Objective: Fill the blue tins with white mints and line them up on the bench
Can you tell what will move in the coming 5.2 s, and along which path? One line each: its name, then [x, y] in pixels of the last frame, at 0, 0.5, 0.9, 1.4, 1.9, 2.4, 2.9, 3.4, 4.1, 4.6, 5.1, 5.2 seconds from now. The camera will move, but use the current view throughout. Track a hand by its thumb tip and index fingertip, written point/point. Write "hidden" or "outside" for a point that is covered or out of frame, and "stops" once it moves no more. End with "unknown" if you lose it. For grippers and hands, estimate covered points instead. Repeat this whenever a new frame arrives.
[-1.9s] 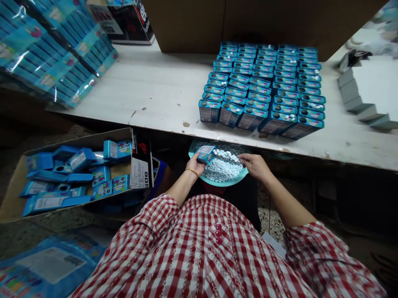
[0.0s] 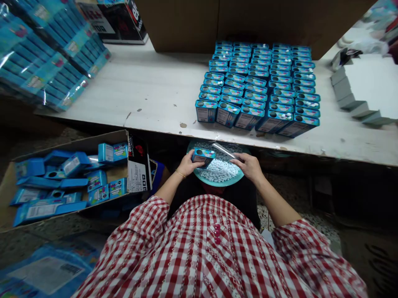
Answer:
long metal scoop: [226, 151] [219, 161] [221, 156] [221, 152] [230, 154] [219, 161] [218, 154] [217, 152] [229, 155] [221, 163] [223, 154] [219, 154]
right hand: [231, 160]/[230, 156] [221, 163]/[219, 161] [229, 162]/[226, 157] [230, 156]/[226, 150] [241, 159]/[239, 154] [222, 163]/[220, 160] [230, 158]/[226, 153] [224, 153]/[227, 154] [239, 160]/[237, 156] [224, 165]/[221, 161] [233, 159]/[228, 154] [230, 158]/[226, 153]

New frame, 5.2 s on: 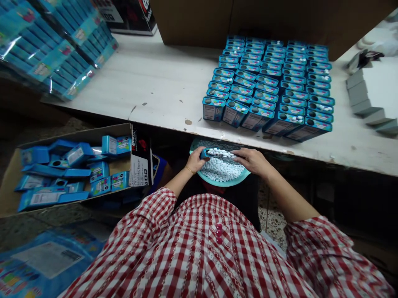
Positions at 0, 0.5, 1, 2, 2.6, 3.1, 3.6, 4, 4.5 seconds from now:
blue mint tin: [206, 154] [207, 154] [205, 155] [206, 155] [182, 120] [182, 105] stops
blue mint tin: [109, 145] [109, 145] [109, 145] [109, 145] [109, 145] [109, 145] [106, 138] [175, 161] [213, 159]
long metal scoop: [224, 154] [223, 151] [223, 163] [219, 154] [239, 157] [232, 160] [231, 162] [236, 163] [233, 160]
left hand: [208, 159]/[207, 150] [208, 159]/[208, 150] [204, 161]/[201, 153] [206, 160]/[206, 152] [186, 125]/[180, 118] [131, 117]/[119, 110] [108, 142]/[95, 135] [172, 164]/[173, 156] [212, 155]/[208, 153]
right hand: [234, 159]/[231, 153] [231, 156]/[231, 155] [229, 166]/[226, 163] [225, 157]/[229, 159] [251, 167]/[249, 161] [239, 168]/[240, 164] [237, 169]/[238, 166] [245, 168]/[243, 163] [222, 162]/[221, 160]

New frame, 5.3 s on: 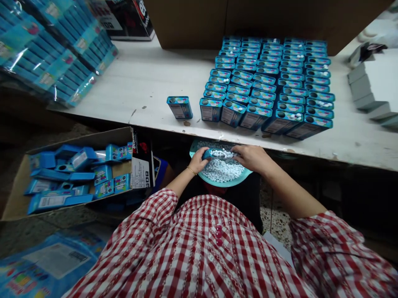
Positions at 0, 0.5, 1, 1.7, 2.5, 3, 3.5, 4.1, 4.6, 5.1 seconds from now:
long metal scoop: [224, 154] [237, 156] [222, 161] [221, 152] [235, 164] [221, 158] [221, 152] [225, 153] [220, 162] [230, 155]
left hand: [209, 159]/[209, 150] [205, 159]/[201, 149] [205, 157]/[201, 151] [208, 160]/[209, 150] [204, 157]/[200, 150] [201, 158]/[197, 150] [207, 159]/[206, 150] [206, 159]/[206, 149] [206, 158]/[202, 151] [203, 161]/[201, 151]
right hand: [234, 157]/[231, 151] [248, 161]/[247, 157] [227, 165]/[224, 160] [230, 157]/[229, 152] [242, 168]/[241, 164] [229, 164]/[226, 159] [233, 158]/[229, 151] [237, 158]/[236, 153] [223, 164]/[221, 161] [241, 162]/[238, 157]

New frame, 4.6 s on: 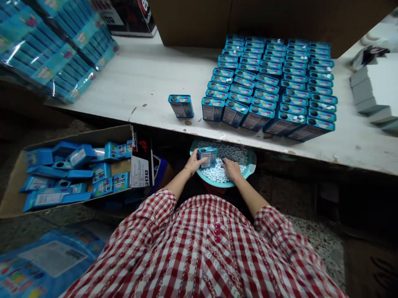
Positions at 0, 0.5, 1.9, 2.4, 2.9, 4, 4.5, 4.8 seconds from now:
blue mint tin: [207, 156] [206, 154] [206, 157] [196, 153] [207, 159] [189, 107] [189, 102] [189, 102]
long metal scoop: [221, 162] [231, 155] [236, 163] [222, 158] [219, 157] [230, 167] [242, 167] [233, 165]
left hand: [207, 158]/[203, 150] [204, 160]/[201, 151] [204, 162]/[202, 153] [196, 159]/[191, 151] [207, 163]/[209, 154] [191, 115]/[182, 95] [115, 138]/[104, 132] [126, 168]/[120, 164]
right hand: [223, 164]/[222, 161] [242, 162]/[239, 157] [246, 168]/[245, 164] [233, 165]/[229, 160] [228, 160]/[228, 160] [239, 173]/[236, 168] [251, 170]/[248, 166] [238, 169]/[238, 166]

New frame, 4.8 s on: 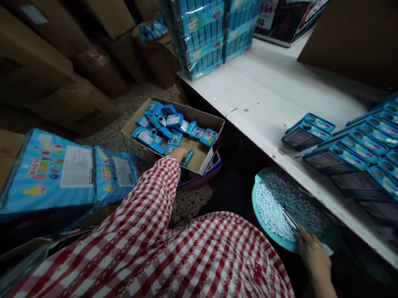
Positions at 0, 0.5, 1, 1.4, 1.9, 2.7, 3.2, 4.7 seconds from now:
blue mint tin: [187, 157] [183, 153] [243, 205] [237, 222] [225, 215] [282, 196] [286, 199] [282, 197]
long metal scoop: [292, 221] [289, 218] [295, 224] [297, 225] [286, 218] [308, 214] [311, 215] [307, 212]
left hand: [196, 151]/[192, 144] [188, 152]/[189, 144] [239, 204]/[244, 189] [233, 232]/[245, 216] [219, 228]/[231, 210] [275, 198]/[275, 186] [280, 204]/[286, 194] [279, 201]/[281, 190]
right hand: [299, 232]/[296, 226] [296, 230]/[295, 224] [305, 237]/[303, 228] [306, 238]/[302, 230] [294, 226]/[287, 219] [320, 234]/[314, 221] [327, 232]/[321, 225] [324, 231]/[318, 217]

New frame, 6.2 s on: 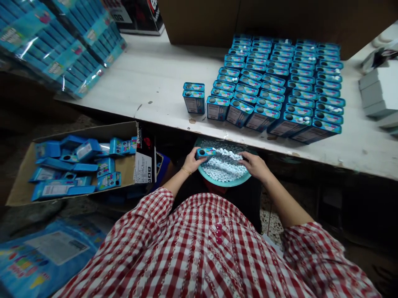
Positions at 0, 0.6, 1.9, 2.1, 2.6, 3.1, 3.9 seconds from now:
long metal scoop: [229, 154] [224, 152] [230, 154] [225, 156] [234, 155] [222, 162] [222, 156]
left hand: [206, 159]/[202, 151] [213, 159]/[213, 150] [211, 160]/[207, 151] [213, 160]/[212, 151] [211, 160]/[210, 151] [203, 159]/[198, 151] [212, 160]/[212, 152]
right hand: [239, 160]/[236, 155] [230, 155]/[231, 153] [239, 161]/[236, 156] [235, 161]/[232, 156] [244, 161]/[242, 156] [224, 164]/[222, 161] [230, 160]/[230, 158]

